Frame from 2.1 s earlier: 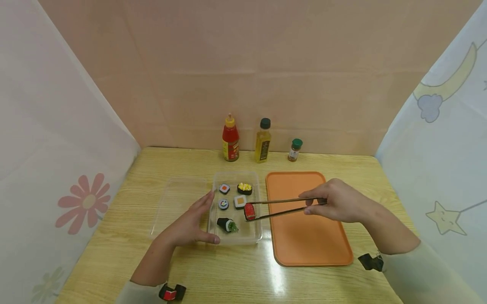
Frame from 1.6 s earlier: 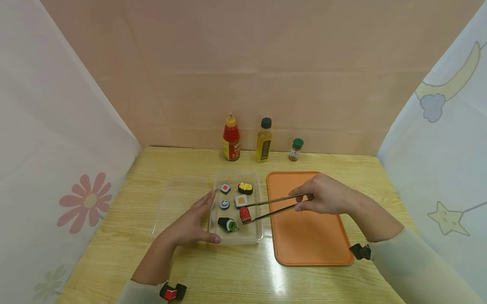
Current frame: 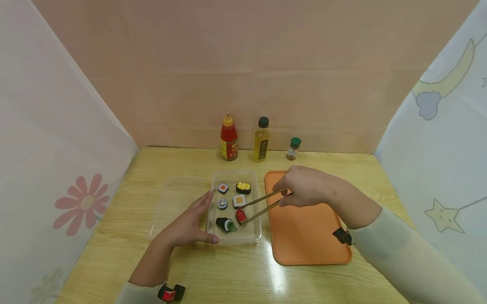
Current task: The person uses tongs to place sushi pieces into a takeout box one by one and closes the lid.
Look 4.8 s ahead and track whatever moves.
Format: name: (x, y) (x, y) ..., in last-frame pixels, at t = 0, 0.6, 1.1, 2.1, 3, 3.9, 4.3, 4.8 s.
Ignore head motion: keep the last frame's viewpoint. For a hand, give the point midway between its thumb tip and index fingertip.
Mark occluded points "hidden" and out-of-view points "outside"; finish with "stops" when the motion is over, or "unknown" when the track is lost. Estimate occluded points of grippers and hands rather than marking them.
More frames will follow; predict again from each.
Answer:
metal tongs: (264, 204) (277, 203) (293, 205) (314, 208) (341, 207) (366, 210) (373, 209) (373, 207)
right hand: (281, 205) (294, 206) (310, 209) (336, 216) (366, 219) (388, 224) (396, 223) (396, 222)

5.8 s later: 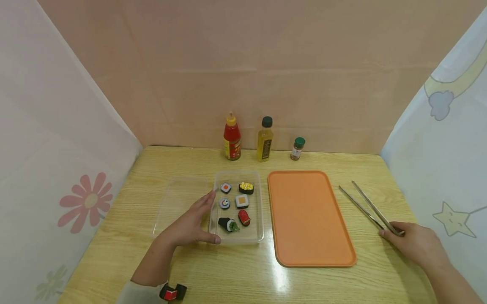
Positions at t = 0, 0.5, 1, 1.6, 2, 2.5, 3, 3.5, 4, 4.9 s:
right hand: (394, 230) (395, 226) (386, 217) (359, 211) (335, 208) (311, 206) (289, 206) (266, 210) (242, 212) (193, 223)

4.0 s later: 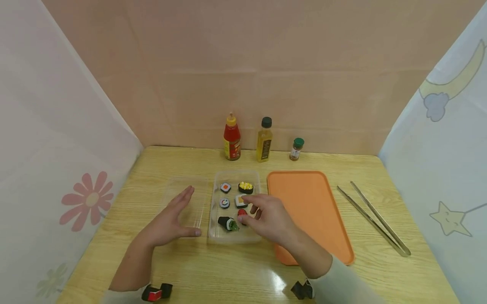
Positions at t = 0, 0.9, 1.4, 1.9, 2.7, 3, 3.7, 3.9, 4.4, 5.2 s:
clear plastic lid: (183, 205) (183, 205) (183, 205) (183, 205) (182, 206) (178, 203) (174, 186) (173, 185) (175, 185) (199, 176)
left hand: (199, 211) (171, 210) (160, 212) (159, 217) (159, 217) (155, 211) (146, 192) (141, 190) (142, 189) (173, 183)
right hand: (242, 211) (193, 221) (175, 225) (177, 232) (181, 230) (183, 223) (199, 201) (201, 199) (210, 193) (240, 190)

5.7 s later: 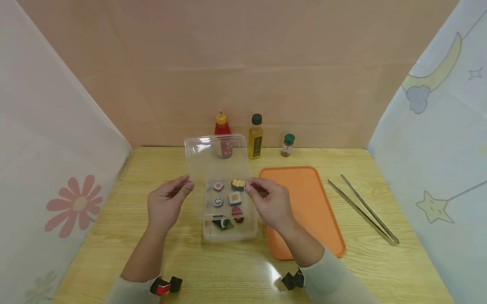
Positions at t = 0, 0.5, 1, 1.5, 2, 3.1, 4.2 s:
clear plastic lid: (219, 177) (228, 192) (229, 199) (230, 200) stops
left hand: (191, 183) (204, 188) (207, 193) (209, 197) (212, 208) (205, 186) (214, 170)
right hand: (249, 187) (256, 192) (255, 199) (255, 201) (253, 206) (255, 184) (247, 168)

